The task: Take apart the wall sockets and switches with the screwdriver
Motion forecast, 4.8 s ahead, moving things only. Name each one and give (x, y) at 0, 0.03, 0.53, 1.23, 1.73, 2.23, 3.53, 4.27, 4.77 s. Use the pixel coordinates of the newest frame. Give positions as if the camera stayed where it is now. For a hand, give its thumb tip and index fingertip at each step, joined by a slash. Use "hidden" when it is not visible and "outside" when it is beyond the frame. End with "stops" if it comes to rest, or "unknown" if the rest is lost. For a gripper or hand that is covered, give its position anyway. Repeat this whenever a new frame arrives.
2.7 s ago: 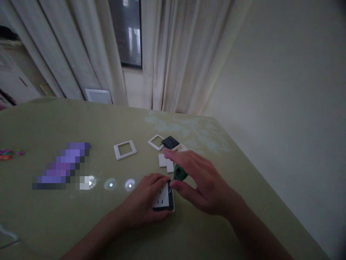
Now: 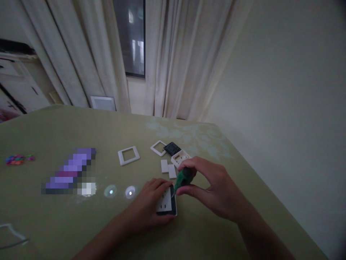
green-handled screwdriver: (182, 178) (181, 180) (207, 170) (201, 179) (200, 180) (199, 181) (195, 181) (199, 180) (239, 170)
white wall socket: (166, 201) (166, 201) (166, 201) (166, 201) (165, 202) (165, 203) (167, 205) (165, 205) (210, 192)
white square cover frame: (129, 155) (129, 155) (129, 155) (172, 204) (169, 204) (169, 204) (170, 205) (167, 205) (213, 192)
left hand: (170, 217)/(176, 188) (171, 217)/(176, 188) (148, 171)/(148, 161) (162, 219)/(165, 212) (163, 220)/(172, 186) (163, 221)/(173, 187) (163, 223)/(175, 189) (155, 225)/(169, 185) (210, 209)/(209, 181)
right hand: (176, 192)/(177, 173) (174, 195)/(177, 174) (209, 170)/(217, 172) (202, 176)/(201, 170) (199, 176)/(198, 171) (197, 177)/(196, 172) (193, 177)/(193, 173) (198, 175)/(197, 171) (237, 167)/(239, 164)

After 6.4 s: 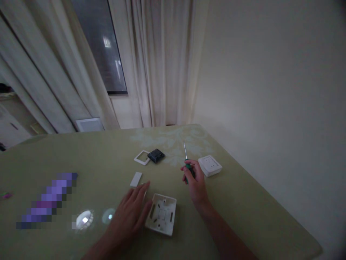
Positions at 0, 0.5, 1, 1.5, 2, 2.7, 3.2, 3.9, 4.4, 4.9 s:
green-handled screwdriver: (188, 165) (187, 167) (179, 174) (172, 171) (177, 169) (171, 177) (174, 173) (169, 183) (166, 183) (170, 183)
black switch module: (156, 155) (156, 155) (158, 153) (162, 194) (169, 185) (163, 199) (165, 193) (164, 211) (161, 210) (159, 212)
left hand: (150, 207)/(151, 184) (152, 166)/(151, 157) (158, 157)/(156, 152) (157, 186)/(162, 184) (156, 235)/(160, 191) (156, 227)/(156, 185) (156, 249)/(156, 182) (160, 231)/(162, 193) (158, 230)/(161, 192) (154, 234)/(158, 195)
right hand: (184, 167)/(185, 164) (182, 168)/(183, 165) (170, 182)/(174, 174) (167, 182)/(167, 179) (173, 174)/(172, 175) (166, 186)/(165, 184) (169, 183)/(169, 180) (165, 192)/(163, 189) (163, 191)/(161, 191) (167, 190)/(163, 191)

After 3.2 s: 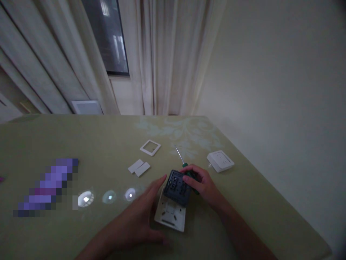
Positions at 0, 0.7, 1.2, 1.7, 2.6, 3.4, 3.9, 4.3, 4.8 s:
green-handled screwdriver: (187, 168) (181, 177) (179, 177) (181, 177) (180, 177) (181, 173) (182, 172) (182, 173) (189, 183)
black switch module: (177, 188) (177, 207) (175, 206) (171, 207) stops
white square cover frame: (150, 147) (150, 147) (150, 147) (150, 147) (150, 147) (150, 147) (154, 150) (158, 151) (153, 152)
left hand: (169, 244)/(168, 176) (171, 225)/(174, 187) (169, 223)/(173, 186) (165, 226)/(168, 189) (166, 223)/(168, 191) (150, 162)/(152, 157) unknown
right hand: (182, 178)/(180, 173) (178, 187)/(174, 183) (176, 186)/(172, 185) (179, 184)/(174, 184) (176, 186)/(172, 185) (176, 179)/(172, 181) (177, 178)/(173, 178) (176, 180)/(172, 179) (188, 221)/(179, 184)

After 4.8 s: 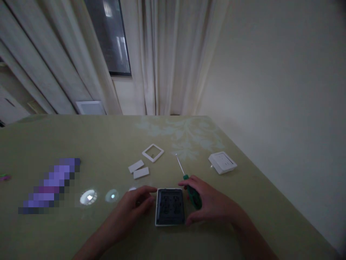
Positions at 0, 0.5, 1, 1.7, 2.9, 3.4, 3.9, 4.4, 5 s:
green-handled screwdriver: (189, 185) (190, 181) (189, 180) (190, 175) stops
left hand: (155, 195)/(159, 193) (158, 196)/(162, 194) (158, 198)/(161, 192) (157, 199)/(163, 200) (154, 206)/(165, 208) (158, 213)/(166, 207) (160, 214)/(166, 199) (159, 225)/(166, 189) (159, 226)/(164, 189)
right hand: (188, 224)/(179, 185) (183, 195)/(184, 192) (182, 199)/(182, 188) (183, 183)/(182, 181) (182, 183)/(181, 181) (181, 183)/(180, 181) (182, 183)/(181, 180) (187, 183)/(184, 170) (186, 179)/(184, 169)

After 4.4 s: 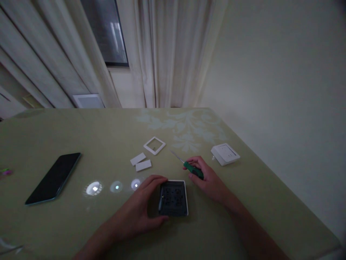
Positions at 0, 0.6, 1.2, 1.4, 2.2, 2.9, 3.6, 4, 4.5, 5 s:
green-handled screwdriver: (190, 168) (191, 167) (191, 166) (191, 166) (191, 166) (190, 167) (191, 166) (201, 163) (180, 152) (184, 154)
left hand: (163, 215)/(168, 181) (162, 216)/(167, 181) (162, 216)/(165, 181) (163, 218)/(165, 182) (161, 218)/(165, 184) (162, 219)/(163, 182) (163, 223)/(167, 184) (166, 217)/(168, 182) (164, 208)/(168, 199) (164, 205)/(167, 206)
right hand: (190, 175)/(187, 162) (189, 171)/(186, 162) (189, 170)/(186, 161) (189, 171)/(186, 162) (189, 171)/(186, 162) (189, 172)/(185, 162) (190, 169)/(188, 161) (194, 156)/(200, 146) (168, 155)/(165, 146) (169, 158)/(166, 148)

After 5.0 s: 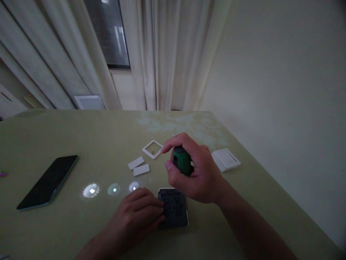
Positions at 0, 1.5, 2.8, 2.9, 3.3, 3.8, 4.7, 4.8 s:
green-handled screwdriver: (182, 162) (189, 163) (165, 169) (163, 176) (156, 186) (154, 192) (151, 191) (148, 187)
left hand: (161, 212)/(164, 214) (163, 218)/(172, 205) (163, 222)/(164, 185) (163, 222)/(163, 187) (164, 222)/(166, 189) stops
right hand: (167, 165)/(163, 155) (169, 166)/(169, 155) (153, 175)/(156, 168) (153, 183)/(154, 175) (151, 197)/(137, 174) (149, 198)/(137, 177) (151, 198)/(134, 173) (154, 194)/(133, 171)

